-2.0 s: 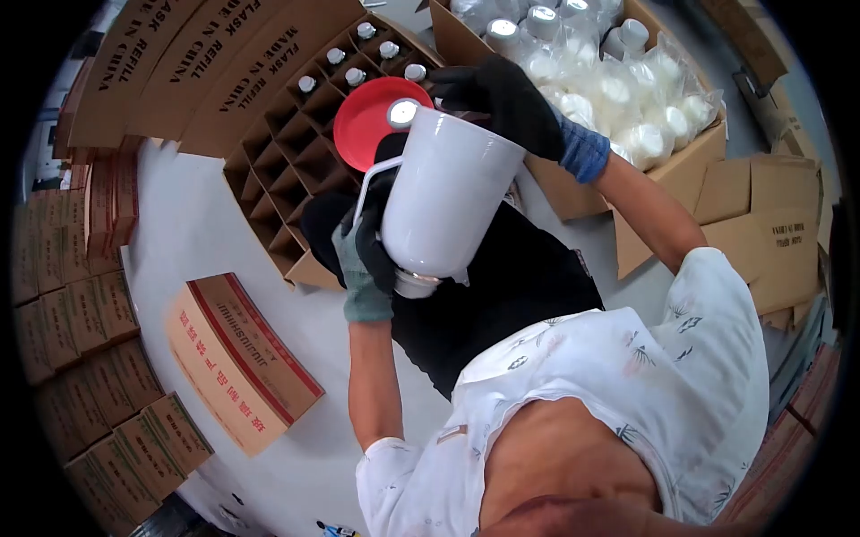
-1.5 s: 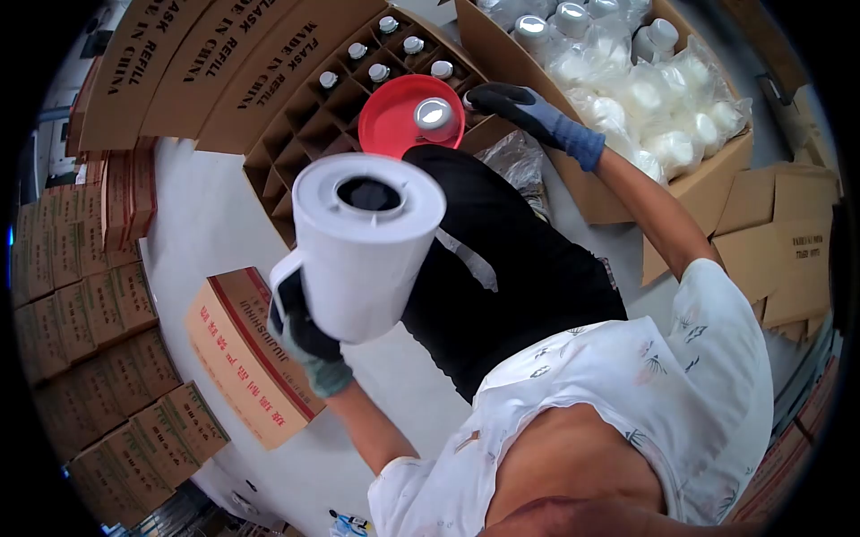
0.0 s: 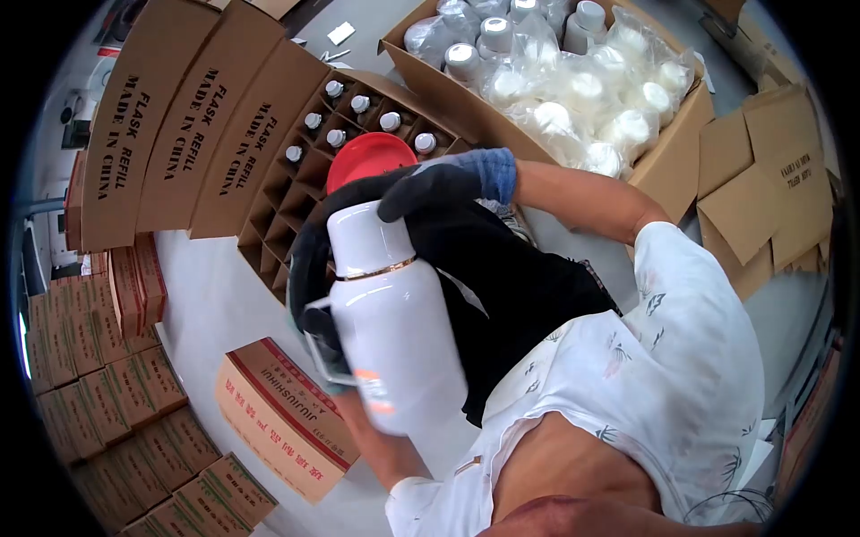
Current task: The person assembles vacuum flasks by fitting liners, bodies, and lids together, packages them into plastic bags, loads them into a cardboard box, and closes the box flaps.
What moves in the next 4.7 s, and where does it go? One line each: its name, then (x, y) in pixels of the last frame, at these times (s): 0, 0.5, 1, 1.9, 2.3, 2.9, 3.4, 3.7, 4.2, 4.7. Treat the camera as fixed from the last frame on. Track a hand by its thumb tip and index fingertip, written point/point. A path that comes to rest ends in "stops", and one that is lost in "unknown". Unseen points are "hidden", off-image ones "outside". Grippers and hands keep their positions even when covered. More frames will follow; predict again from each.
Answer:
white flask body with handle: (396, 342) (480, 316) (476, 313) (476, 313) (476, 313) (476, 313) (502, 329) (547, 278) (571, 12) (565, 36)
white cup lid: (370, 238) (407, 266) (405, 252) (405, 252) (405, 252) (405, 252) (405, 319) (479, 203) outside (571, 27)
clear plastic bag: (427, 38) (423, 37) (421, 36) (269, 86) (289, 110) (376, 274) (468, 316) (528, 253) (571, 4) (565, 33)
white flask body with handle: (580, 36) (580, 36) (580, 36) (580, 36) (580, 36) (580, 36) (580, 36) (580, 36) (581, 27) (582, 18)
left hand: (348, 296)/(317, 252) (459, 339)/(421, 326) (330, 311)/(321, 294) (355, 139)/(279, 128) (259, 148)/(270, 134) (404, 367)/(405, 345) (565, 407)/(568, 350) (613, 387)/(623, 329) (436, 193)/(429, 163) (441, 159)/(439, 141)
right hand: (387, 228)/(354, 226) (416, 261)/(387, 241) (413, 51)/(425, 33) (203, 18)/(196, 31) (285, 139)/(256, 115) (483, 238)/(464, 219) (557, 314)/(529, 274) (578, 203)/(562, 181) (564, 21)/(569, 17) (577, 15)/(586, 16)

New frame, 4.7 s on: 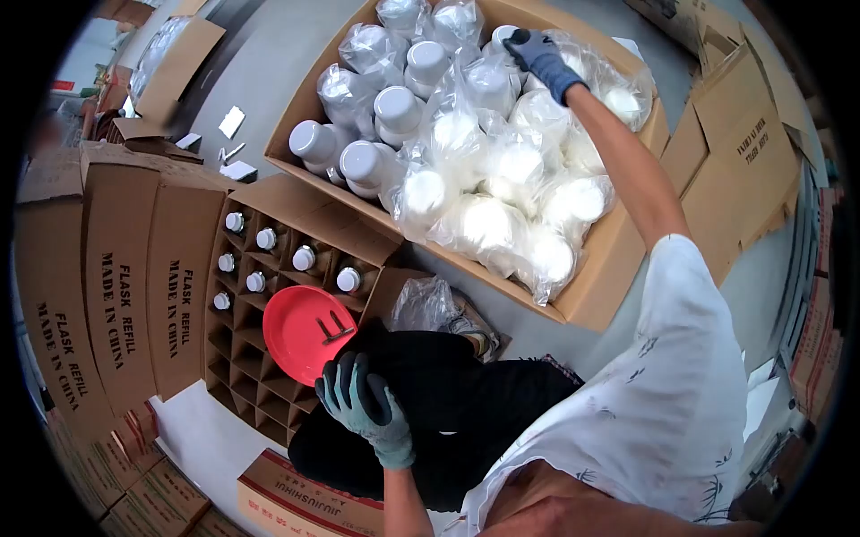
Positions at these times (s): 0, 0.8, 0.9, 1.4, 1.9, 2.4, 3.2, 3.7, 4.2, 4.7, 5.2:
white flask body with handle: (501, 56) (370, 201) (304, 397) (447, 468) (290, 481) (428, 478) (403, 486) stops
white cup lid: (507, 38) outside (235, 233) (316, 452) (307, 392) (304, 364) stops
round white flask base with black center: hidden hidden hidden hidden hidden (389, 458) (375, 479) (273, 443) (320, 323) (299, 317) (299, 317)
silver glass liner with white stopper: (252, 296) (252, 296) (252, 296) (252, 296) (252, 296) (252, 296) (252, 296) (252, 296) (252, 296) (253, 288) (201, 345)
left hand: (373, 380)/(363, 360) (418, 377)/(299, 377) (362, 448)/(266, 461) (388, 491)/(391, 477) (346, 525)/outside (356, 510)/(354, 493) (377, 526)/(324, 499) (260, 497)/(253, 466) (318, 451)/(309, 439) (294, 436)/(269, 420) (257, 439)/(232, 427)
right hand: (496, 57)/(508, 54) (468, 425)/(337, 310) outside (319, 535)/(271, 500) (304, 453)/(275, 444) (409, 501)/(384, 500) (347, 505)/(324, 498) (289, 472)/(246, 479) (297, 352)/(286, 343) (253, 295)/(242, 286) (183, 328)/(184, 310)

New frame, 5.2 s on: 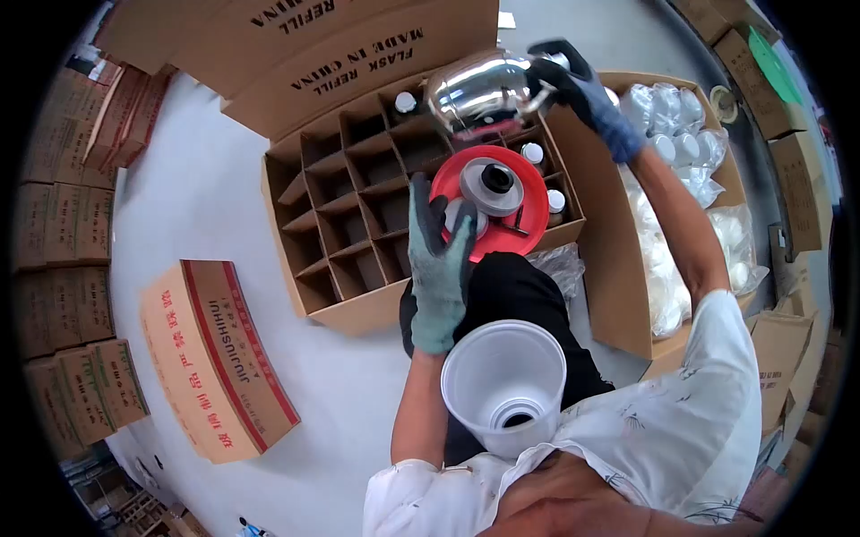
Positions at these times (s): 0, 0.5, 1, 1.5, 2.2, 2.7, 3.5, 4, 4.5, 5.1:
white flask body with handle: (505, 387) (505, 387) (488, 432) (487, 408) (497, 400) (530, 407) (575, 447) (575, 447) (589, 459) (570, 459)
round white flask base with black center: (490, 185) (490, 185) (490, 185) (490, 185) (490, 185) (490, 185) (511, 240) (536, 361) (564, 368) (581, 399)
silver glass liner with white stopper: (484, 94) (499, 351) (509, 443) (516, 401) (539, 367) (529, 388) (579, 433) hidden hidden hidden
left hand: (475, 219)/(426, 180) (484, 385)/(451, 288) (445, 443)/(426, 416) (439, 402)/(442, 382) (407, 400)/(418, 381) (554, 394)/(527, 381) (576, 406)/(586, 348) (554, 449)/(575, 404) (532, 419)/(516, 379) (518, 435)/(520, 409)
right hand: (536, 70)/(532, 65) (587, 351)/(569, 326) (584, 500)/(587, 456) (586, 510)/(607, 482) (606, 481)/(659, 385) (569, 275)/(562, 243) (576, 272)/(555, 245) (570, 380)/(555, 369) (597, 413)/(576, 381) (622, 436)/(614, 403)

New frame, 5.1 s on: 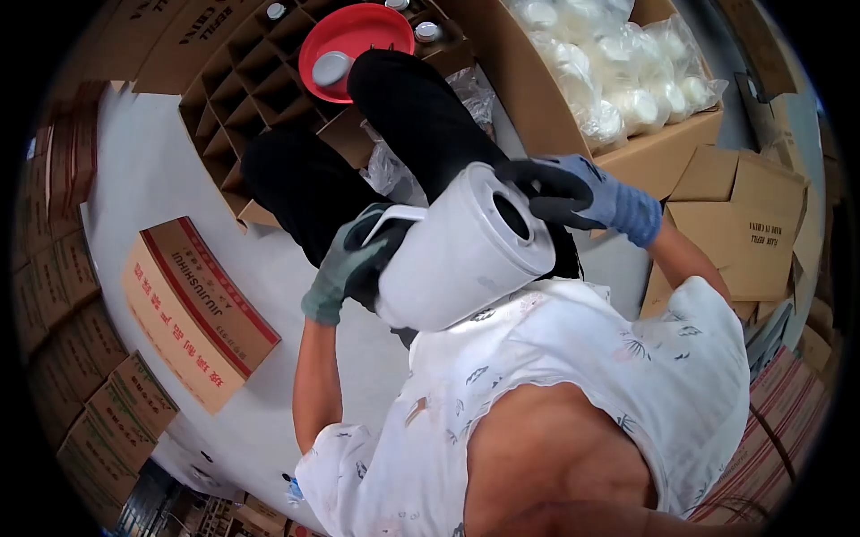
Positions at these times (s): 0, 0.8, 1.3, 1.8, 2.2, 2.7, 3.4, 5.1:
white flask body with handle: (457, 255) (455, 212) (467, 182) (462, 250) (466, 238) (459, 248) (430, 145) (224, 176)
round white flask base with black center: (511, 217) (523, 177) (531, 148) (496, 218) (503, 196) (487, 224) (496, 84) hidden
left hand: (391, 238)/(396, 213) (381, 186)/(391, 173) (364, 188)/(365, 156) (397, 215)/(405, 199) (401, 219)/(417, 209) (400, 234)/(398, 214) (340, 142)/(351, 119) (233, 216)/(215, 200)
right hand: (531, 219)/(510, 181) (529, 223)/(464, 146) (501, 114)/(473, 71) (474, 254)/(423, 192) (492, 233)/(436, 172) (486, 273)/(427, 215) (512, 87)/(455, 28) (346, 82)/(304, 68)

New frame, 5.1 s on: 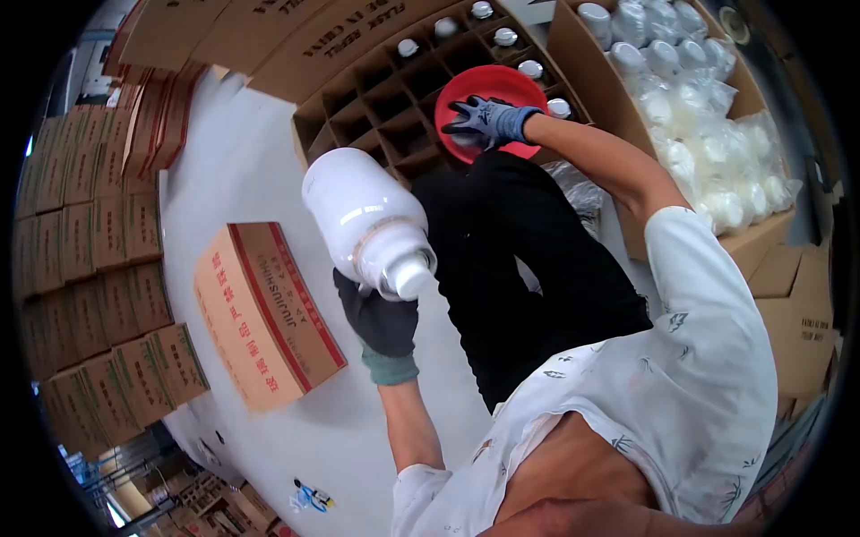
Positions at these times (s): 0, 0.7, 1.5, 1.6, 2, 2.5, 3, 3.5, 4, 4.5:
white flask body with handle: (365, 217) (392, 98) (543, 275) (547, 297) (556, 305) (556, 305) (556, 305) (556, 305) (556, 305) (637, 303)
white cup lid: (466, 132) (543, 158) (508, 179) (531, 195) (540, 220) (540, 220) (540, 220) (540, 220) (540, 220) hidden
clear plastic bag: hidden hidden (647, 20) (647, 20) (636, 17) outside outside (502, 147) (563, 269) (646, 315)
left hand: (382, 268)/(359, 244) (480, 195)/(427, 157) (540, 256)/(499, 162) (535, 258)/(488, 187) (466, 263)/(463, 232) (539, 89)/(499, 17) (453, 25)/(443, 14) (460, 200)/(445, 176) (522, 378)/(524, 357) (660, 423)/(681, 403)
right hand: (485, 147)/(446, 123) (563, 156)/(503, 139) (624, 58)/(624, 56) (633, 41)/(637, 37) (628, 30)/(634, 31) unknown

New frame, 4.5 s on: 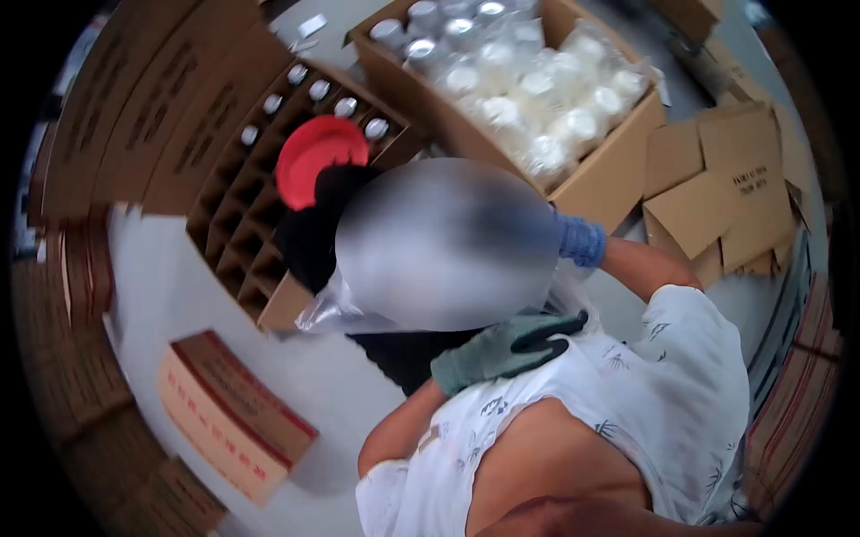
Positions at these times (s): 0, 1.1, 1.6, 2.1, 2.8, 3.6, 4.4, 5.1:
white flask body with handle: (420, 61) (420, 61) (409, 16) (345, 181) (208, 209) (375, 294) (356, 288) (356, 288)
white cup lid: (422, 52) (422, 52) outside (353, 54) (299, 125) (264, 186) hidden hidden
round white flask base with black center: hidden hidden hidden hidden hidden (333, 265) (258, 225) (214, 212)
left hand: (557, 351)/(574, 320) (377, 143)/(372, 120) (365, 151)/(343, 129) (285, 153)/(294, 138) (228, 257)/(203, 256) (290, 295)/(300, 272) (300, 270)/(259, 221) (197, 250)/(228, 200)
right hand: (469, 230)/(460, 192) (486, 22)/(491, 13) (416, 7)/outside (390, 51)/(322, 0) (286, 143)/(265, 140) (357, 242)/(334, 237) (243, 231)/(216, 172) (247, 211)/(212, 183)

